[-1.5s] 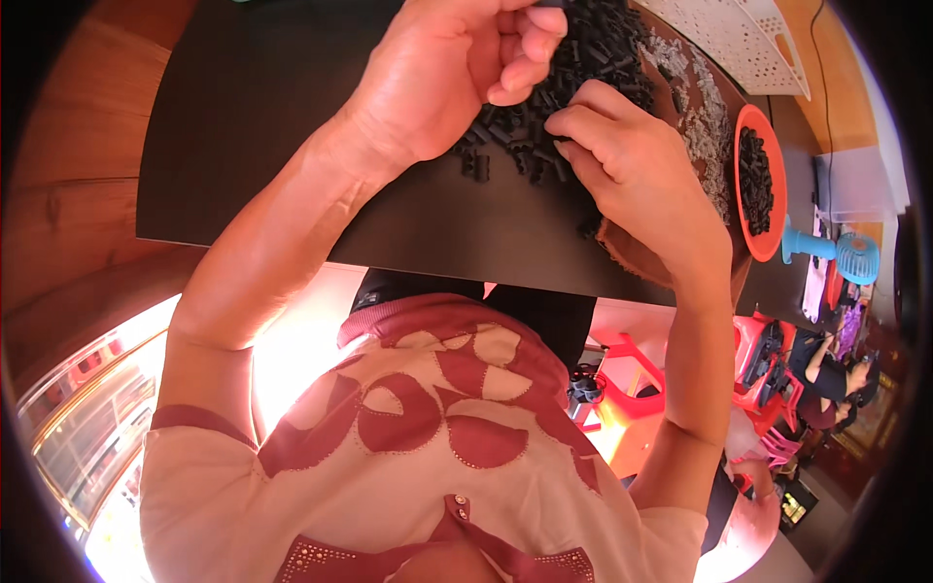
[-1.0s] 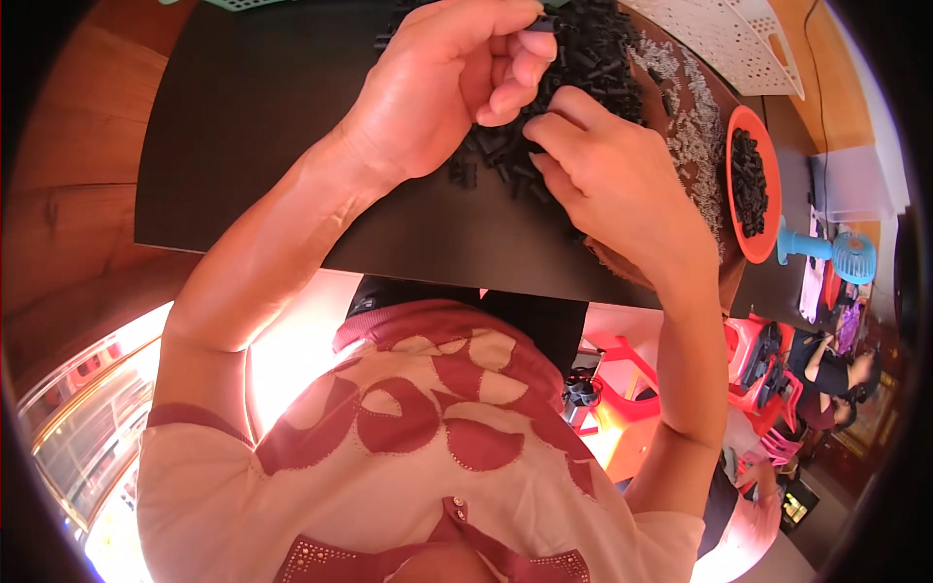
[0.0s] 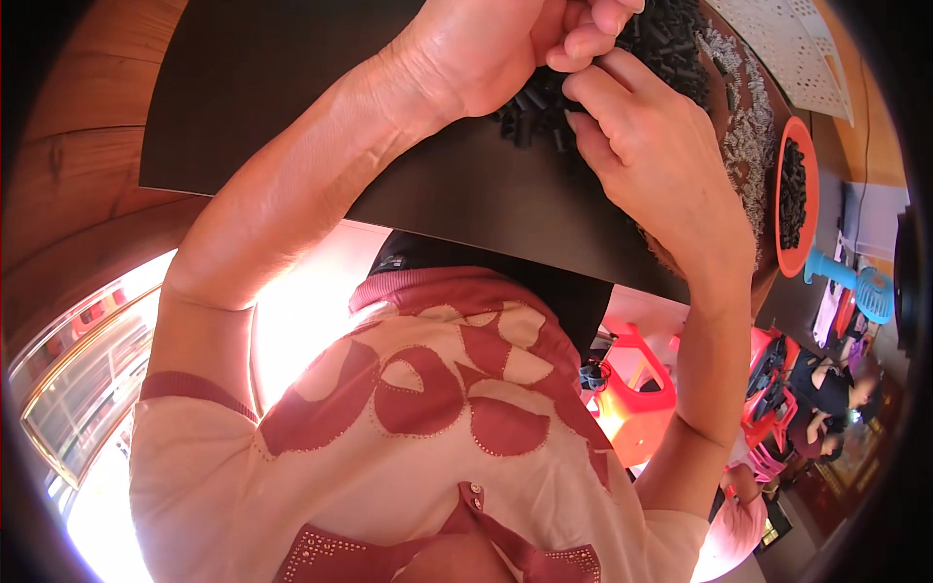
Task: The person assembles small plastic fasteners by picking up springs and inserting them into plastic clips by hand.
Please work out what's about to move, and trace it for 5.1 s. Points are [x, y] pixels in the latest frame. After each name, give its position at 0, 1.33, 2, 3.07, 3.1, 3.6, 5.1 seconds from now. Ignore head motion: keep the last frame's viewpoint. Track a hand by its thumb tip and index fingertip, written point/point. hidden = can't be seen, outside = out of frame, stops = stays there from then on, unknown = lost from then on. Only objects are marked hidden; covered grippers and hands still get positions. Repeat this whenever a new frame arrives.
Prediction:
black plastic fastener barrel: hidden [687, 96] [695, 107] [700, 113] [697, 112] [699, 130] [685, 178]
small black plastic plunger: hidden [710, 116] [712, 124] [710, 128] [707, 126] [708, 148] hidden
left hand: outside [678, 53]/[671, 93] [689, 67]/[678, 112] [699, 66]/[687, 122] [697, 67]/[686, 124] [701, 76]/[686, 129] [700, 124]/[646, 177]
right hand: [588, 114]/[584, 94] [724, 143]/[739, 124] [726, 136]/[744, 139] [721, 138]/[738, 145] [720, 135]/[737, 144] [704, 161]/[719, 160] [662, 172]/[698, 143]

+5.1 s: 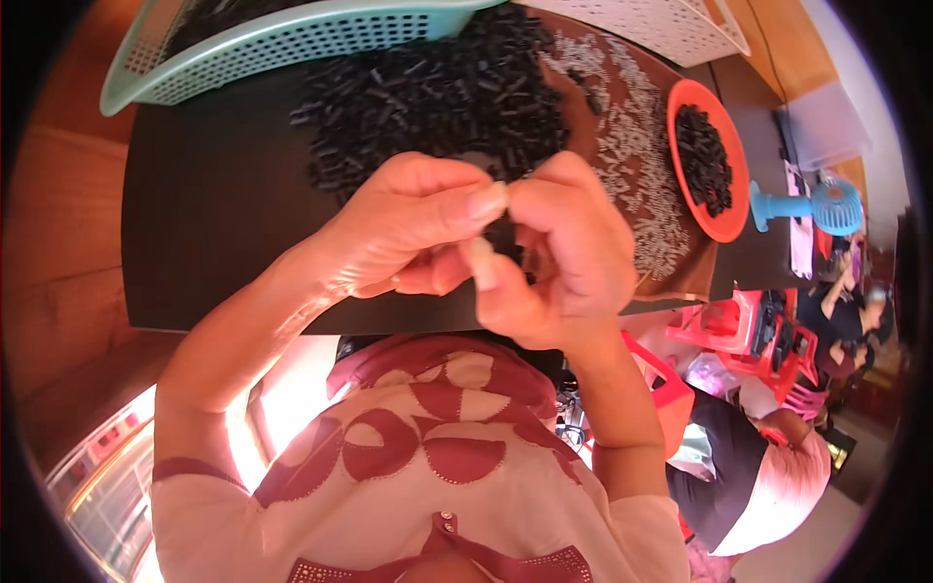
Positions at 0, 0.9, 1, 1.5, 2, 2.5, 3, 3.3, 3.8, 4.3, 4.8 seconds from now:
black plastic fastener barrel: hidden hidden hidden hidden hidden hidden hidden [486, 125] [487, 112] [480, 127] [473, 142]
left hand: [497, 178]/[479, 239] [414, 92]/[425, 166] [394, 75]/[405, 146] [337, 39]/[369, 94] [338, 22]/[371, 72] [451, 80]/[463, 137] [461, 102]/[480, 152] [456, 114]/[474, 156] [449, 85]/[495, 130] [347, 25]/[385, 50] [456, 41]/[475, 79]
right hand: [469, 240]/[496, 199] [703, 166]/[714, 153] [702, 167]/[708, 153] [519, 120]/[513, 106] [531, 135]/[526, 122] [527, 140]/[530, 128] [508, 154]/[476, 107] [515, 139]/[498, 102] [488, 131]/[474, 105] [502, 133]/[474, 110] [633, 157]/[627, 141]

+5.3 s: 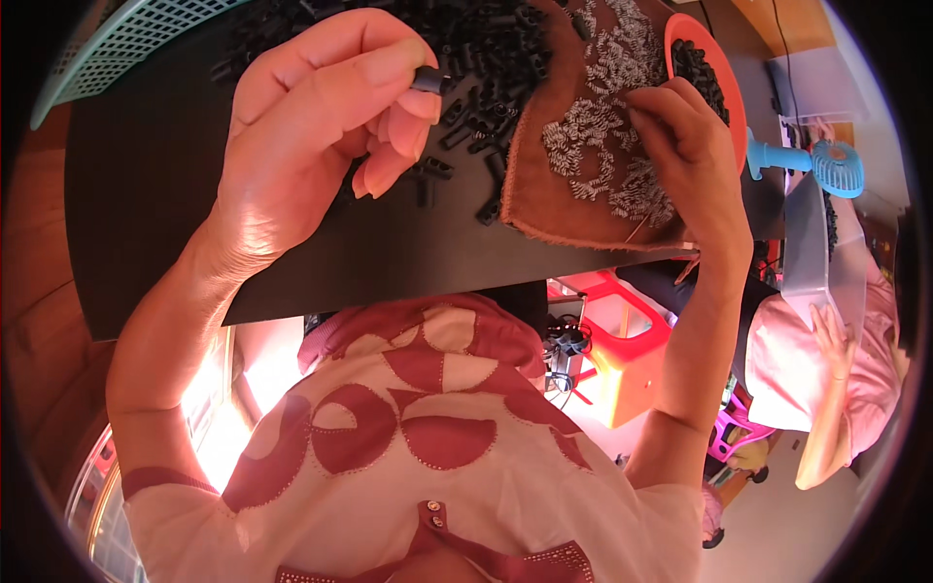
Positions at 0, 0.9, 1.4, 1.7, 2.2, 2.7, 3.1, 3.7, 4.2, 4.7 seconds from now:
black plastic fastener barrel: [427, 80] [410, 64] [415, 53] [432, 48] [418, 39] [407, 37] [414, 50] [393, 30] [408, 24] [399, 19]
small metal spring: hidden hidden hidden hidden hidden hidden hidden [607, 17] [434, 21] hidden
left hand: [371, 35]/[404, 96] [353, 28]/[396, 76] [350, 18]/[408, 64] [362, 17]/[417, 59] [356, 11]/[408, 56] [337, 8]/[393, 36] [363, 23]/[397, 68] [351, 2]/[381, 60] outside/[409, 59] outside/[407, 61]
right hand: [645, 109]/[640, 97] [621, 91]/[611, 75] [634, 98]/[633, 81] [636, 96]/[629, 72] [629, 81]/[620, 55] [602, 1]/outside outside [613, 24]/[608, 7] [460, 6]/outside [442, 27]/outside

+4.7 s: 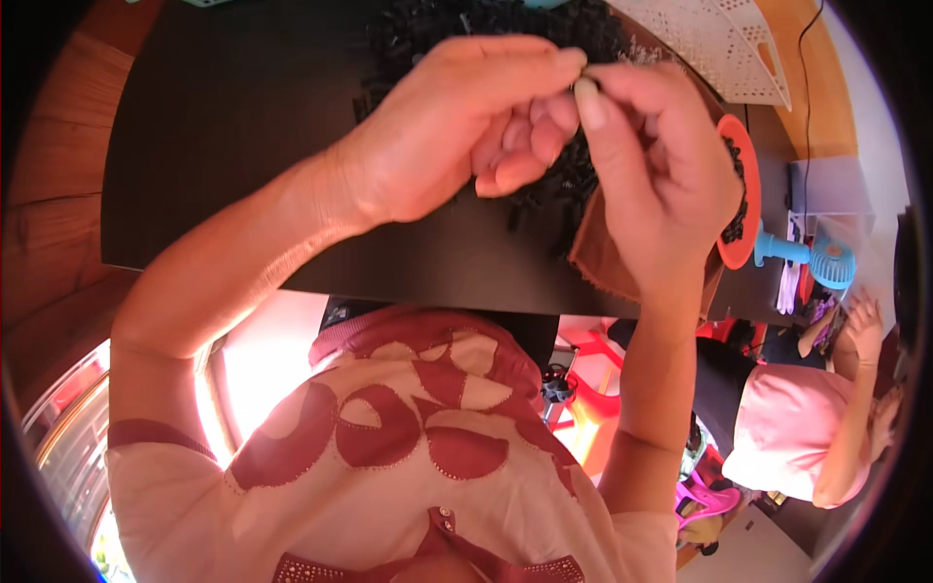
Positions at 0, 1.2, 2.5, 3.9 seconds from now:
black plastic fastener barrel: [579, 79] [561, 44] [601, 127] [593, 147]
small black plastic plunger: hidden [563, 158] [619, 140] [615, 160]
left hand: [564, 43]/[573, 113] outside/[555, 65] [586, 83]/[588, 130] [588, 99]/[586, 149]
right hand: [600, 97]/[603, 69] [573, 170]/[582, 162] [639, 149]/[652, 145] [618, 172]/[640, 167]

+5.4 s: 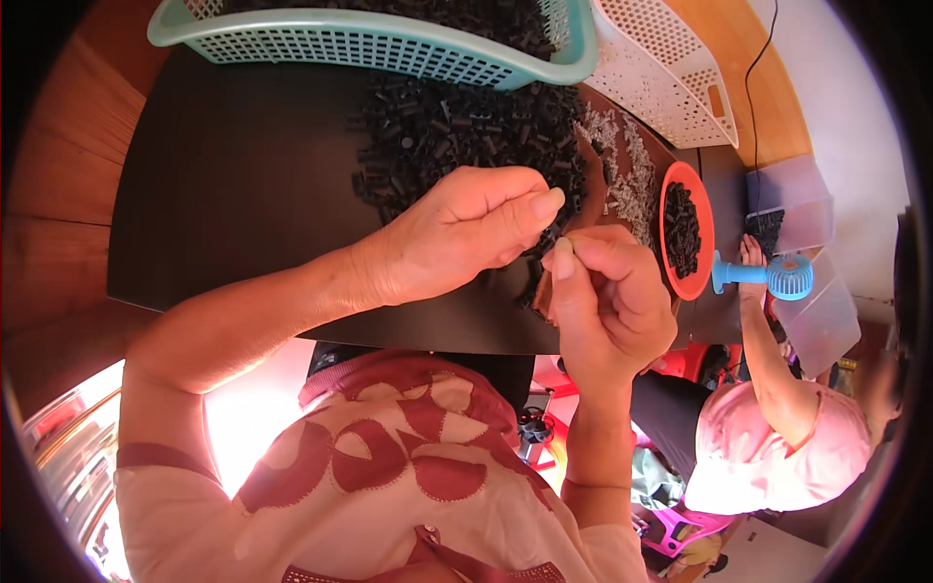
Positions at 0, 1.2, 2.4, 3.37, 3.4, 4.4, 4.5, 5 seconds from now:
black plastic fastener barrel: hidden [549, 247] [544, 258] [553, 282] [553, 282] hidden hidden hidden
left hand: [552, 195]/[528, 238] [553, 200]/[535, 245] [557, 220]/[512, 255] [577, 239]/[541, 288] [578, 237]/[545, 287] [520, 114]/[496, 215] [492, 79]/[487, 179] [517, 132]/[482, 216]
right hand: [555, 252]/[573, 248] [549, 271]/[571, 263] [545, 279]/[564, 267] [537, 294]/[567, 236] [536, 292]/[566, 231] [694, 239]/[696, 233] [699, 236]/[700, 233] [638, 171]/[634, 158]

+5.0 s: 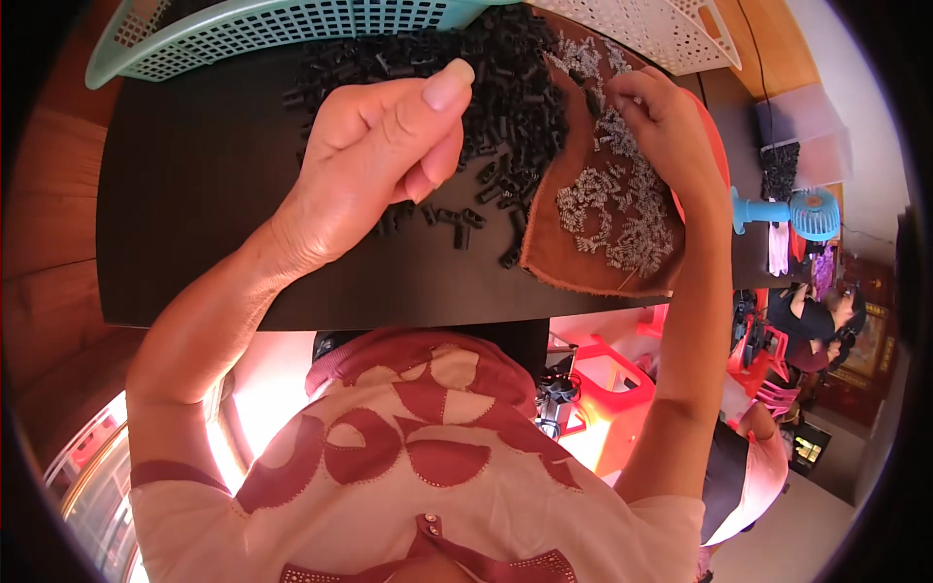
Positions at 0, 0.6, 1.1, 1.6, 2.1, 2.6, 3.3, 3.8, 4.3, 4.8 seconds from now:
black plastic fastener barrel: hidden [613, 111] [537, 173] [533, 180] [494, 167] [491, 158] [488, 155] [487, 151] [483, 144] [493, 152]
small metal spring: hidden hidden hidden hidden hidden hidden hidden hidden [604, 244] [543, 165]
left hand: [437, 62]/[422, 169] [454, 74]/[444, 180] [522, 153]/[517, 200] [510, 159]/[523, 188] [481, 125]/[489, 160] [472, 107]/[480, 164] [474, 110]/[478, 165] [474, 103]/[477, 162] [476, 97]/[473, 151] [479, 109]/[484, 169]
right hand: [627, 98]/[620, 84] [612, 119]/[613, 106] [540, 177]/[539, 155] [553, 202]/[546, 159] [647, 182]/[644, 167] [638, 163]/[632, 149] [627, 229]/[614, 212] [623, 233]/[618, 223] [615, 248]/[620, 233] [560, 161]/[559, 146]

